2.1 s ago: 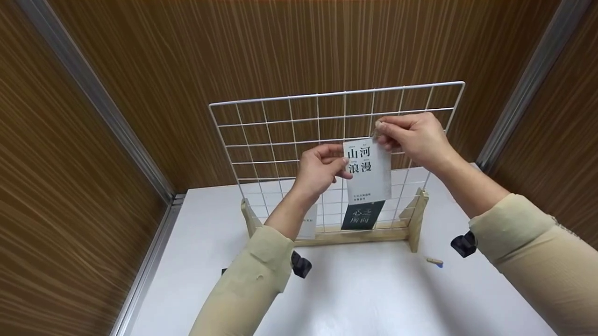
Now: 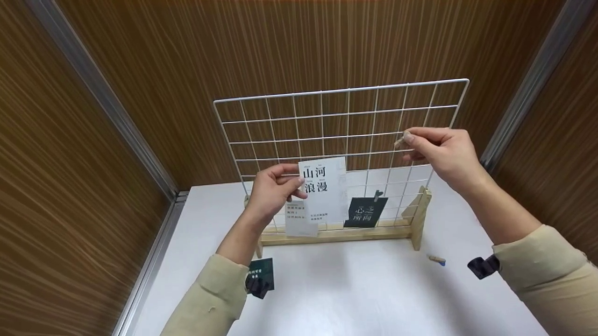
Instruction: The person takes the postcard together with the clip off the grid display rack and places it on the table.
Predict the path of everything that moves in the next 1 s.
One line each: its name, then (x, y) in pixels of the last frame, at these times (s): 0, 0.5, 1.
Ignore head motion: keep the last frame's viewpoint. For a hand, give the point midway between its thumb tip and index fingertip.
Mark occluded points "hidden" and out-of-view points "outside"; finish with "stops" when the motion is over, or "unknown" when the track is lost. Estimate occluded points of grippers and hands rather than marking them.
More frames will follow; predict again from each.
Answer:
white postcard with large Chinese characters: (323, 189) (318, 198) (309, 210)
wooden clip with white heart: (402, 140) (411, 153) (419, 164)
left hand: (307, 172) (302, 180) (293, 192)
right hand: (408, 135) (419, 150) (428, 162)

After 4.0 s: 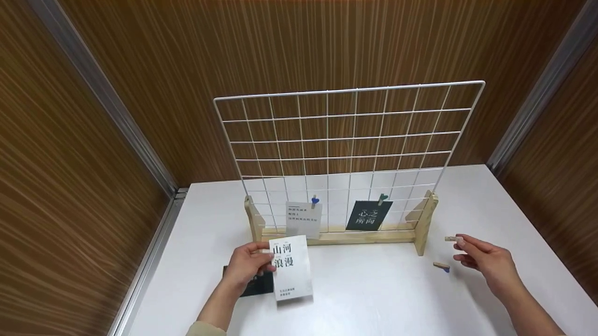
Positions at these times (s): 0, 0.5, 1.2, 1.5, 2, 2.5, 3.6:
wooden clip with white heart: (452, 239) (450, 245) (446, 250) (447, 250) (447, 255) stops
right hand: (458, 235) (454, 243) (452, 249) (454, 249) (456, 253) stops

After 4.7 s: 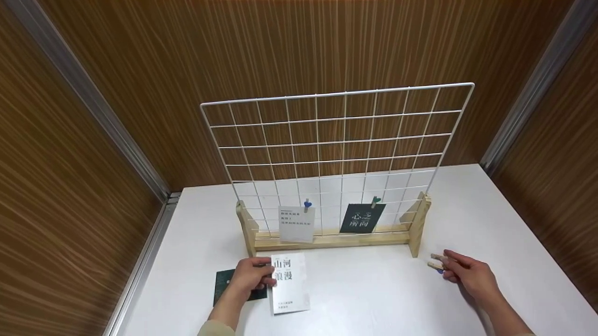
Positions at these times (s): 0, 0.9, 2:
left hand: (277, 261) (273, 259) (275, 227)
right hand: (451, 255) (450, 254) (456, 225)

